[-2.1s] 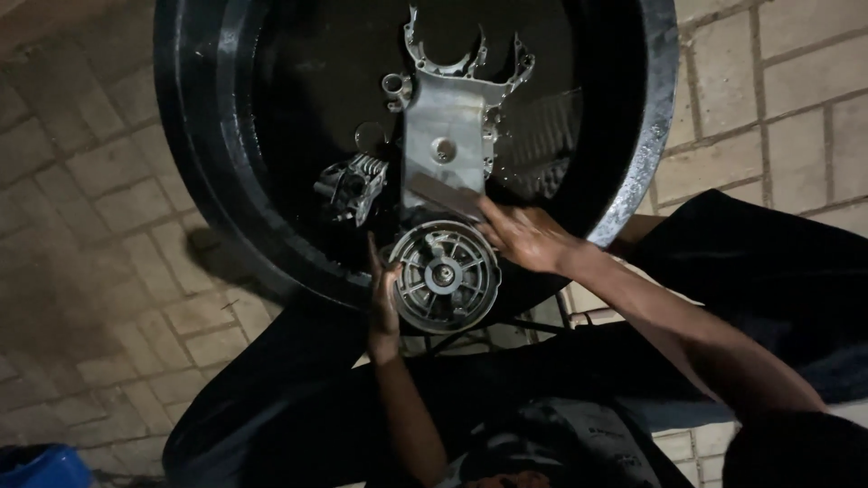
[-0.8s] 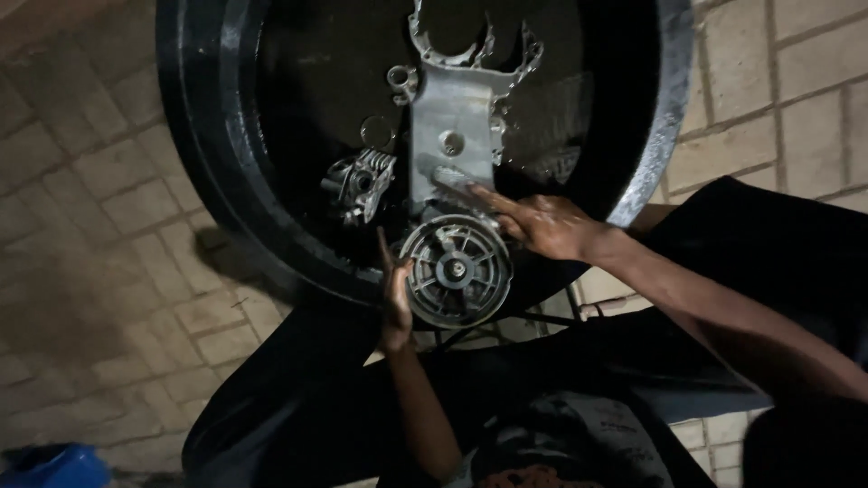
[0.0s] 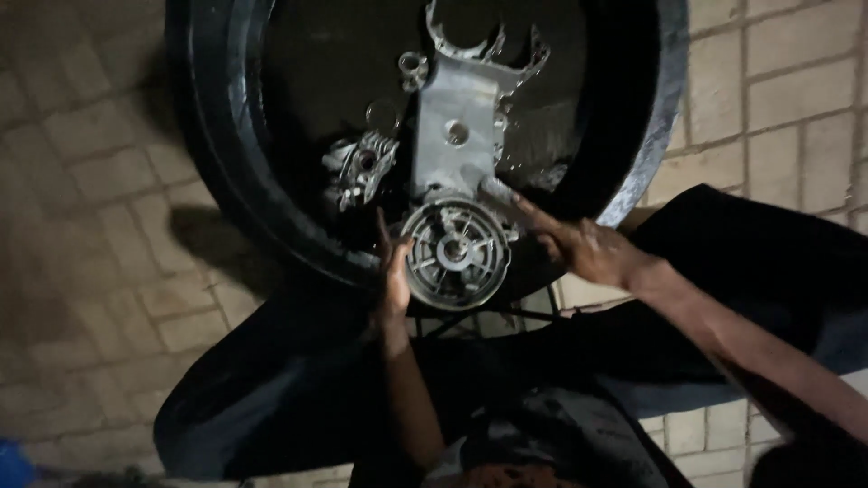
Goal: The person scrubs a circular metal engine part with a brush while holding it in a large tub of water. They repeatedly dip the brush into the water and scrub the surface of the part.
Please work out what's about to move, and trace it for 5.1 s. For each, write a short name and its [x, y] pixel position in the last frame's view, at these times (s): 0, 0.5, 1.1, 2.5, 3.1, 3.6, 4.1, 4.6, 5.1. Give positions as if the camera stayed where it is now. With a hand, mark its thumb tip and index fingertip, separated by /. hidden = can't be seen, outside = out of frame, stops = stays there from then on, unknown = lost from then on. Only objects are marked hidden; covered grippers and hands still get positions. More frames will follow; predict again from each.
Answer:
wooden-handled scrub brush: [511, 203] [508, 203] [502, 199] [510, 209] [493, 196] [492, 195] [488, 188] [486, 198] [485, 198]
right hand: [535, 236]/[517, 198] [532, 238]/[510, 195] [527, 236]/[498, 189] [541, 250]/[510, 201] [526, 245]/[494, 192] [523, 238]/[489, 183] [522, 234]/[488, 182] [530, 240]/[491, 186] [531, 234]/[508, 215]

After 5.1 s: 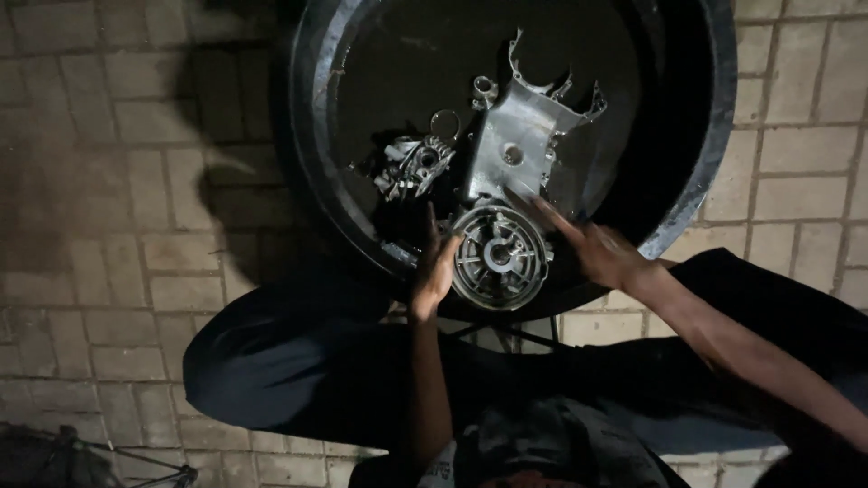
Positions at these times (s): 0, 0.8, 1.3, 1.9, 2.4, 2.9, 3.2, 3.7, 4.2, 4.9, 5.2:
wooden-handled scrub brush: [537, 213] [551, 212] [544, 210] [554, 227] [552, 221] [559, 228] [530, 210] [525, 207] [529, 195] [565, 229] [531, 185]
right hand: [577, 253]/[553, 235] [578, 256]/[537, 203] [570, 238]/[540, 202] [561, 250]/[540, 208] [586, 258]/[558, 220] [587, 263]/[562, 225] [550, 220]/[518, 187] [554, 248]/[517, 194] [537, 223]/[521, 186] [581, 246]/[559, 211] [543, 223]/[531, 184]

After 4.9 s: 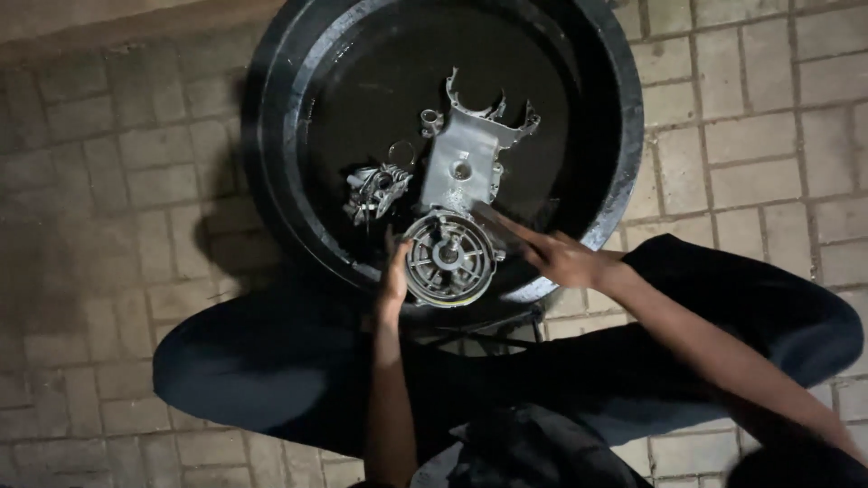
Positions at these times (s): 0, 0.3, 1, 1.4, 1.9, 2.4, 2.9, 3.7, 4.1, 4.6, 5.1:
wooden-handled scrub brush: [500, 225] [466, 191] [493, 223] [477, 209] [464, 198] [475, 211] [477, 198] [477, 198] [495, 213] [492, 207] [504, 222]
right hand: [516, 239]/[494, 211] [482, 223]/[468, 191] [506, 246]/[480, 210] [493, 231]/[473, 196] [485, 226]/[463, 190] [503, 241]/[478, 204] [504, 239]/[476, 199] [504, 242]/[480, 201] [526, 255]/[496, 212] [532, 252]/[494, 209] [546, 238]/[517, 215]

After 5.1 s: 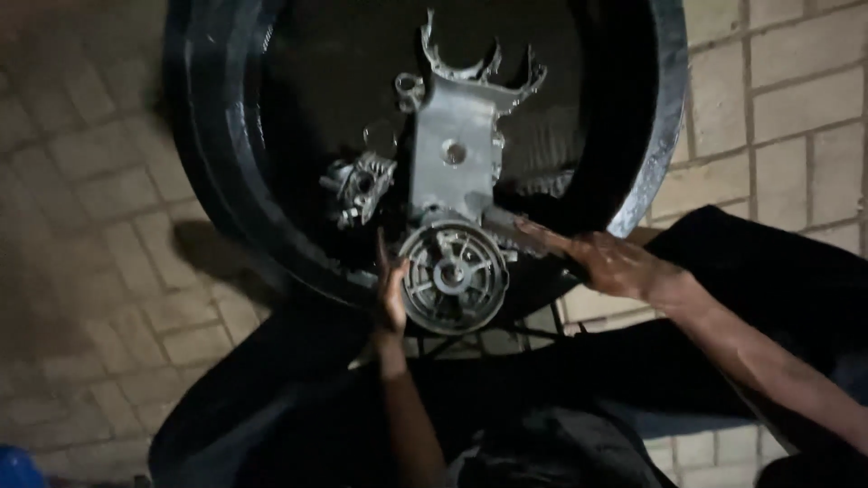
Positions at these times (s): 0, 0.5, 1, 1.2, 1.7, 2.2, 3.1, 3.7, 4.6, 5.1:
wooden-handled scrub brush: [518, 230] [506, 224] [496, 220] [440, 198] [461, 195] [457, 197] [465, 206] [460, 202] [438, 200] [445, 192]
left hand: [406, 261]/[379, 230] [408, 257]/[384, 226] [410, 259]/[382, 228] [411, 257]/[382, 226] [408, 260]/[383, 226] [407, 262]/[383, 230] [410, 254]/[383, 223] [411, 251]/[375, 224] [412, 244]/[378, 215] [411, 243]/[379, 218]
right hand: [571, 249]/[533, 218] [557, 230]/[521, 211] [564, 263]/[501, 213] [579, 234]/[505, 215] [513, 233]/[468, 196] [518, 228]/[471, 186] [545, 257]/[495, 215] [519, 249]/[477, 212] [507, 232]/[455, 191] [523, 250]/[466, 202]

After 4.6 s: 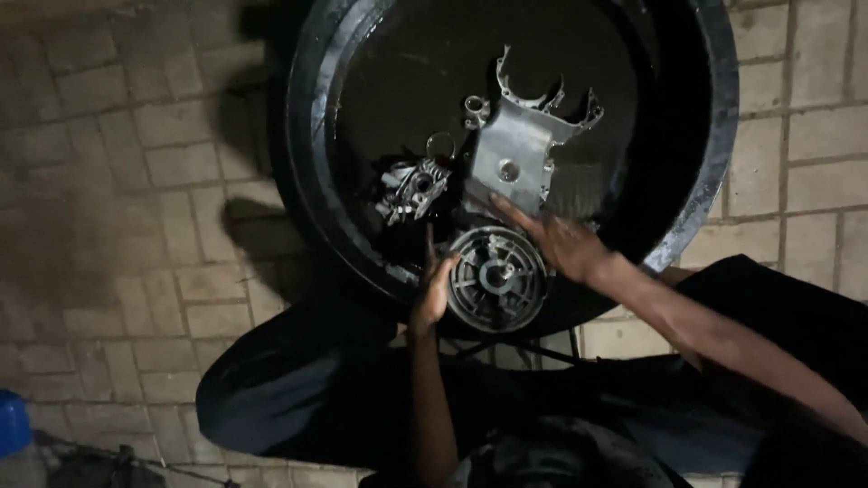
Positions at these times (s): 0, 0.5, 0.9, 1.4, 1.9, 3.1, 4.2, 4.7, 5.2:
wooden-handled scrub brush: [498, 206] [504, 200] [527, 223] [529, 226] [528, 223] [507, 212] [543, 243] [535, 229] [536, 230]
right hand: [557, 244]/[515, 201] [569, 264]/[522, 213] [568, 261]/[529, 223] [574, 269]/[539, 224] [577, 270]/[531, 219] [560, 275]/[516, 218] [577, 280]/[539, 229] [561, 268]/[526, 216] [566, 270]/[530, 223]

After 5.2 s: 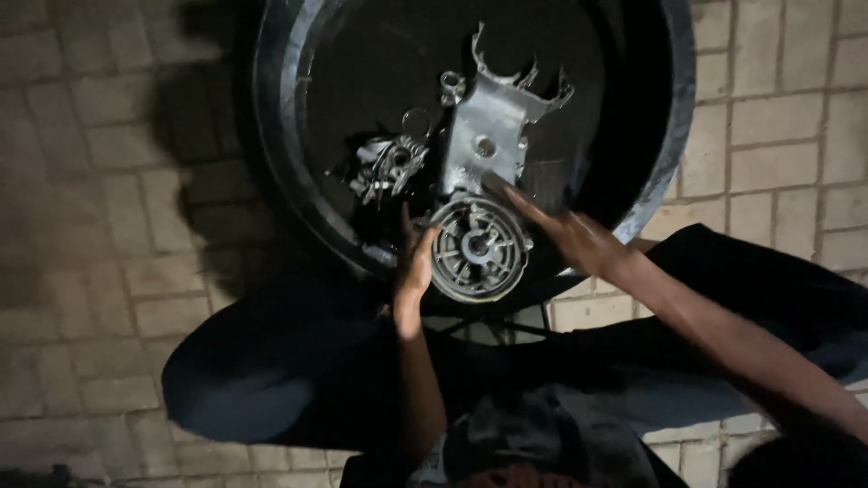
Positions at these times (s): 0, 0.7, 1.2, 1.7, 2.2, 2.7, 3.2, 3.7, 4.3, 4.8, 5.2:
wooden-handled scrub brush: [513, 198] [567, 175] [538, 215] [577, 196] [567, 178] [552, 178] [581, 184] [589, 163] [560, 170] [540, 213] [541, 211]
left hand: [435, 228]/[404, 205] [429, 228]/[403, 203] [425, 229]/[401, 202] [423, 231]/[403, 203] [414, 233]/[398, 204] [415, 234]/[398, 205] [413, 235]/[400, 205] [432, 234]/[413, 197] [420, 230]/[403, 197] [432, 221]/[407, 195] [428, 221]/[403, 198]
right hand: [542, 236]/[507, 191] [580, 196]/[580, 191] [592, 249]/[594, 226] [584, 207]/[584, 202] [598, 224]/[599, 203] [577, 210]/[577, 203] [604, 235]/[614, 215] [613, 205]/[616, 180] [572, 220]/[579, 171] [552, 262]/[549, 217] [550, 256]/[544, 207]

